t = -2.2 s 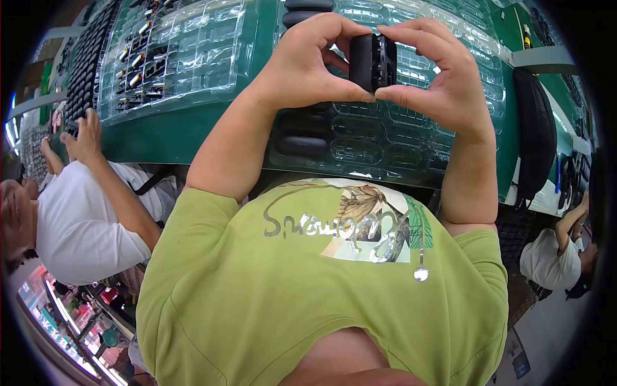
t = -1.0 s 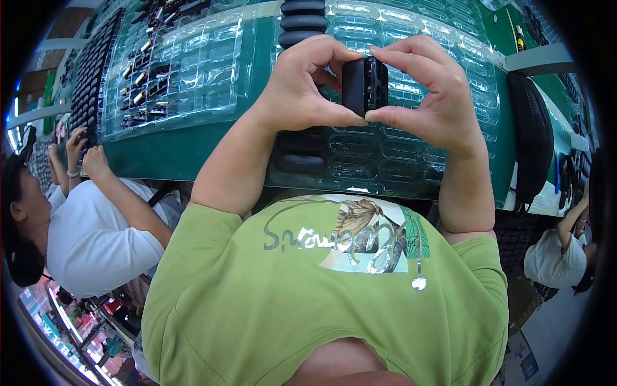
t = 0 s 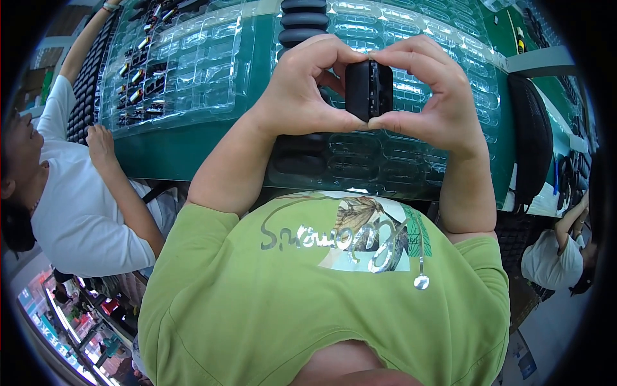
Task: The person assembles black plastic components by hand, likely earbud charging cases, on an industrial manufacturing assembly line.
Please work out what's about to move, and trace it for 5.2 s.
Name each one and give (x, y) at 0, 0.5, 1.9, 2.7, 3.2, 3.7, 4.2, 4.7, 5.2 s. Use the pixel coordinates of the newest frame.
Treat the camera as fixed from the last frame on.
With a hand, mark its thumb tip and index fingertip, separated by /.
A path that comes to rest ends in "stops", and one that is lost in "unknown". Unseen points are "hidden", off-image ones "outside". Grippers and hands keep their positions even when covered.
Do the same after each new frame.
black earbud case shell: (358, 90) (356, 84) (353, 79) (350, 79) (349, 90) (348, 86) (348, 91) (364, 87) (375, 76)
black earbud case insert with battery: (376, 90) (376, 84) (373, 78) (370, 78) (369, 90) (371, 86) (368, 91) (383, 86) (393, 70)
left hand: (362, 122)/(365, 63) (361, 122)/(366, 61) (357, 114)/(359, 55) (356, 116)/(357, 54) (354, 126)/(358, 66) (354, 124)/(359, 62) (352, 127)/(357, 65) (368, 125)/(369, 67) (375, 111)/(379, 53)
right hand: (378, 120)/(377, 61) (382, 116)/(380, 54) (376, 105)/(378, 50) (373, 108)/(374, 53) (373, 118)/(375, 64) (375, 113)/(380, 59) (371, 120)/(373, 66) (378, 119)/(385, 62) (390, 103)/(389, 45)

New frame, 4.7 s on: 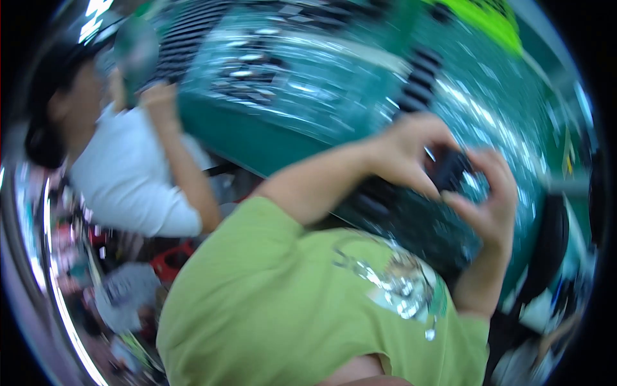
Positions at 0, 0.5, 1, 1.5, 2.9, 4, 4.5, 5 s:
black earbud case insert with battery: (460, 174) (469, 163) (456, 166) (453, 176) (455, 177) (451, 176) (453, 169) (453, 175)
left hand: (436, 198)/(453, 154) (444, 190)/(464, 145) (432, 188)/(454, 141) (431, 199)/(454, 153) (429, 199)/(454, 153) (431, 199)/(452, 153) (432, 193)/(454, 146) (432, 195)/(455, 148)
right hand: (447, 197)/(467, 156) (457, 188)/(473, 142) (447, 187)/(465, 145) (446, 198)/(464, 157) (452, 200)/(467, 159) (442, 199)/(459, 157) (445, 192)/(465, 152) (450, 195)/(467, 154)

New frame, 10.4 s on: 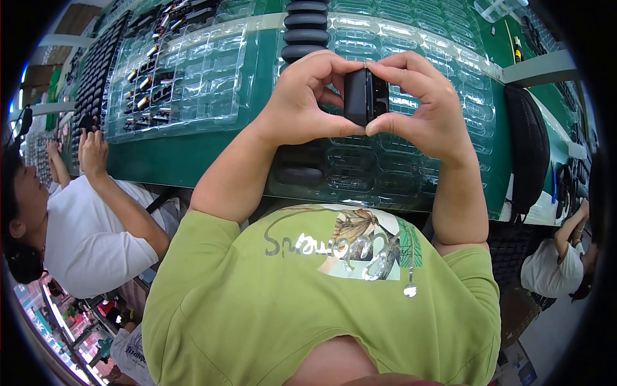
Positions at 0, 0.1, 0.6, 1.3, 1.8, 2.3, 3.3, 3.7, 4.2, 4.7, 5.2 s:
black earbud case shell: (356, 96) (355, 99) (358, 92) (386, 65) hidden hidden (402, 70) (392, 111) (350, 115) (332, 99) (319, 55)
black earbud case insert with battery: (372, 96) (371, 98) (372, 88) (375, 43) hidden hidden hidden (380, 89) hidden hidden hidden
left hand: (362, 132)/(362, 68) (362, 136)/(363, 70) (367, 129)/(356, 64) (375, 64)/(361, 35) unknown
right hand: (367, 131)/(370, 70) (367, 135)/(368, 72) (366, 125)/(360, 66) (381, 82)/(397, 49) unknown

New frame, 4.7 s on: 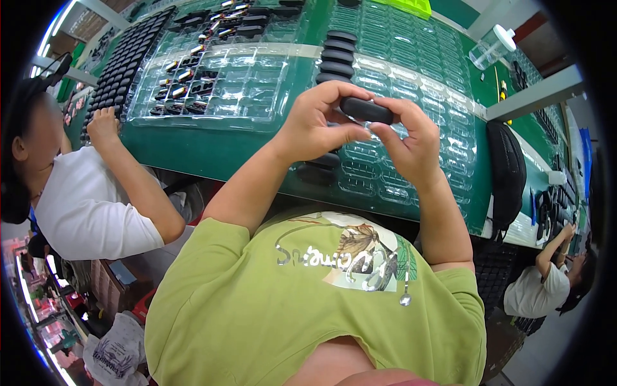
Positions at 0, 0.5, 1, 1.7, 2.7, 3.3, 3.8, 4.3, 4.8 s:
black earbud case shell: (366, 110) (357, 85) (350, 29) (338, 28) stops
black earbud case shell: (249, 31) (249, 31) (249, 31) (248, 33) (329, 80) hidden hidden hidden (321, 65)
black earbud case insert with battery: (201, 89) (201, 89) (201, 89) (201, 89) (201, 89) (208, 91) (206, 90) (193, 76) (378, 79)
left hand: (366, 133)/(366, 91) (363, 103)/(351, 57) (347, 91)/(333, 56) (343, 94)/(339, 90) (363, 97)/(355, 64) (366, 92)/(357, 66) (366, 86)/(351, 52) (363, 89)/(349, 57) (332, 75)/(338, 64)
right hand: (371, 127)/(378, 103) (370, 94)/(370, 82) (356, 32)/(360, 27) (259, 37)/(263, 28) (301, 26)/(297, 19) (219, 92)/(221, 82) (216, 88)/(216, 84) (206, 80)/(207, 73) (390, 95)/(382, 79)

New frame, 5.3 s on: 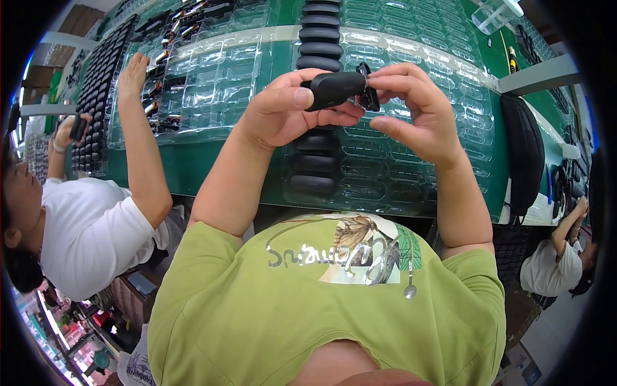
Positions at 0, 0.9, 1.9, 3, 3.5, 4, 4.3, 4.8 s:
black earbud case shell: (335, 89) (343, 97) (352, 115) stops
black earbud case insert with battery: (367, 87) (377, 96) (371, 115) stops
left hand: (300, 90)/(351, 81) (356, 130)/(347, 69) (359, 147)/(362, 92) (359, 149)/(355, 92) (360, 151)/(359, 91) (357, 147)/(355, 91) stops
right hand: (374, 124)/(369, 87) (381, 122)/(389, 63) (373, 140)/(371, 90) (373, 145)/(372, 90) (373, 147)/(372, 91) stops

